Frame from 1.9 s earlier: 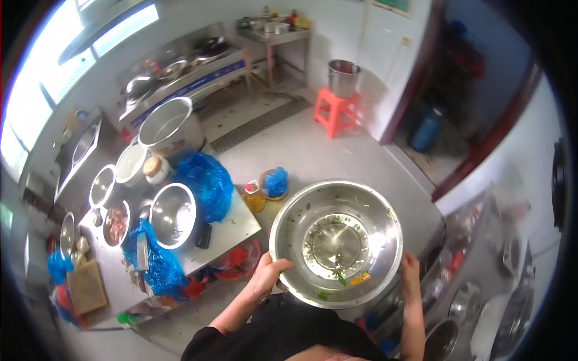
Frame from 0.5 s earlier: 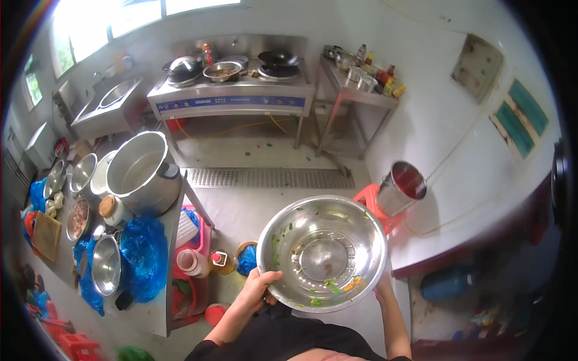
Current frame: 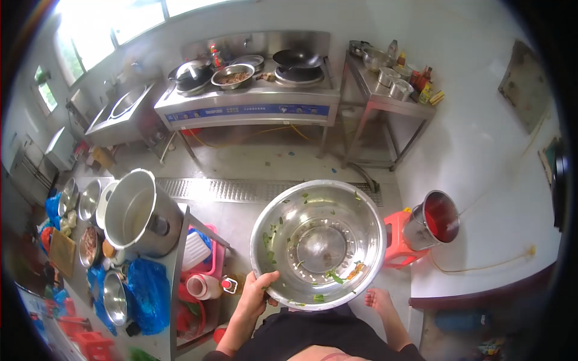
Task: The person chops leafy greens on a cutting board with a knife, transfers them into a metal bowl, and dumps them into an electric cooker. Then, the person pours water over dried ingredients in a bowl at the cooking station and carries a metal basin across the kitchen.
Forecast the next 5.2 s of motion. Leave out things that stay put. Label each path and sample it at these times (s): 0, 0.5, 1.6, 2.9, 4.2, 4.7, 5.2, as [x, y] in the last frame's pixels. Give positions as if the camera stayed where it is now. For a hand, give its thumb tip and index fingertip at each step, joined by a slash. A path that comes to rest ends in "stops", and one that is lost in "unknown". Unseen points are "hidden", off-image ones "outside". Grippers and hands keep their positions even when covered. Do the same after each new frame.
stainless steel basin: [319, 245] [296, 146] [230, 73] [253, 49] [249, 52] [250, 59] [261, 68]
left hand: [276, 272]/[278, 269] [273, 167]/[276, 171] [217, 79]/[219, 82] [223, 59]/[225, 63] [232, 53]/[234, 60] [237, 51]/[239, 57] [261, 65]/[263, 66]
right hand: [371, 290]/[368, 293] [352, 191]/[350, 196] [271, 86]/[266, 95] [259, 47]/[264, 49] [259, 54]/[258, 56] [260, 59]/[259, 62] [267, 64]/[269, 64]

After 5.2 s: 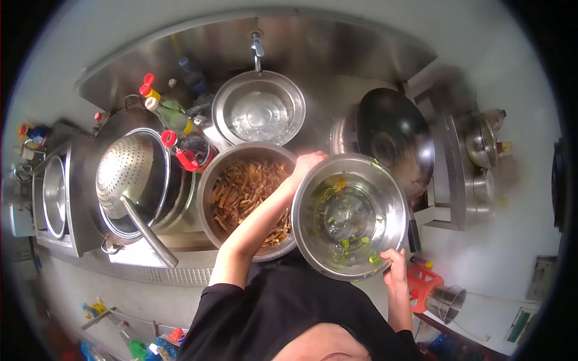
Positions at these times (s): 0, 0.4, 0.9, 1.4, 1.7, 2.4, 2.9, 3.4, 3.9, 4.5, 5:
stainless steel basin: [350, 217] [348, 239] [358, 246] [347, 248] [341, 238] [345, 200] [361, 202] [351, 184] [247, 119] [245, 99] [260, 105]
left hand: [328, 166]/[328, 163] [341, 170]/[339, 174] [342, 196]/[338, 194] [351, 182]/[339, 187] [339, 193]/[333, 185] [325, 183]/[322, 179] [345, 215]/[342, 226] [313, 220]/[313, 231] [209, 113]/[203, 118] [230, 126]/[215, 120] [231, 116]/[233, 121]
right hand: [384, 252]/[387, 247] [377, 271]/[378, 269] [387, 268]/[386, 266] [383, 263]/[380, 266] [371, 256]/[371, 257] [349, 204]/[344, 196] [321, 187]/[321, 187] [335, 203]/[337, 199] [332, 194]/[335, 193] [337, 192]/[338, 190] [326, 177]/[325, 176]

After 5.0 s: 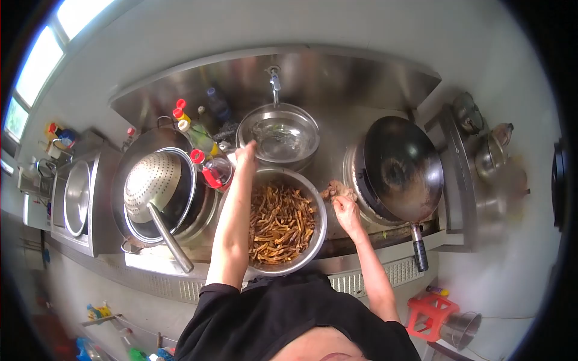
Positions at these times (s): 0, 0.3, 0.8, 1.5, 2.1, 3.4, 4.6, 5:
stainless steel basin: [278, 134] [288, 137] [334, 181] [381, 260] [382, 262] [336, 198] stops
left hand: [252, 143]/[254, 147] [255, 151]/[256, 153] [294, 177]/[297, 172] [342, 218]/[353, 229] [350, 237]/[351, 234] [316, 192]/[316, 157] [284, 225]/[272, 204] [271, 237]/[269, 226]
right hand: [337, 200]/[336, 200] [345, 202]/[344, 197] [368, 202]/[365, 197] [404, 292]/[411, 287] [406, 286]/[409, 280] [351, 210]/[346, 205] [357, 221]/[354, 217] [359, 217]/[356, 214]

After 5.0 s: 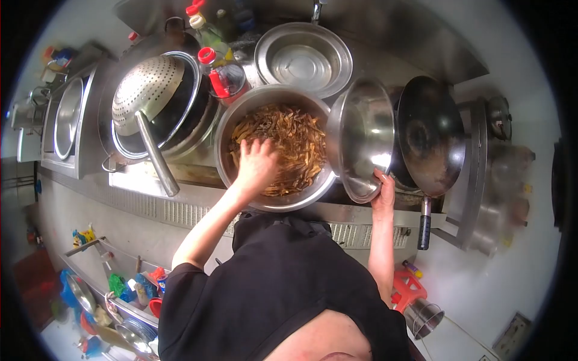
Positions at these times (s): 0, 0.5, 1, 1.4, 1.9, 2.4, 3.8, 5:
stainless steel basin: [361, 141] [364, 131] [363, 124] [362, 114] [369, 114] [389, 115] [371, 356] outside
left hand: [275, 167]/[275, 153] [247, 159]/[246, 157] [291, 173]/[293, 167] [294, 165]/[297, 160] [244, 149]/[245, 144] [269, 136]/[269, 116] [392, 346]/[394, 340] outside
right hand: [377, 169]/[374, 165] [378, 165]/[375, 161] [386, 162]/[382, 158] [382, 154]/[381, 152] [390, 153]/[389, 151] [424, 163]/[428, 165] [309, 334]/[306, 331] [303, 354]/[302, 350]

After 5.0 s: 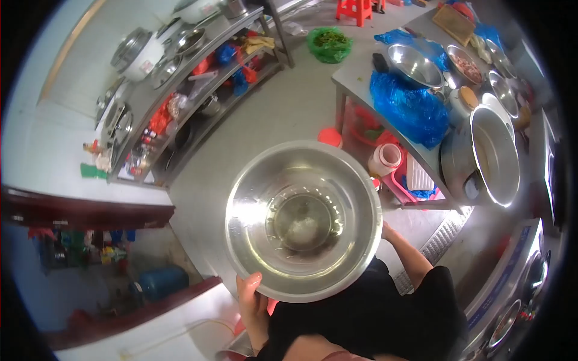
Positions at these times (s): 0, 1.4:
stainless steel basin: [303, 221] [319, 3]
left hand: [265, 282]/[256, 266] outside
right hand: [368, 229]/[370, 228] [341, 59]/[346, 64]

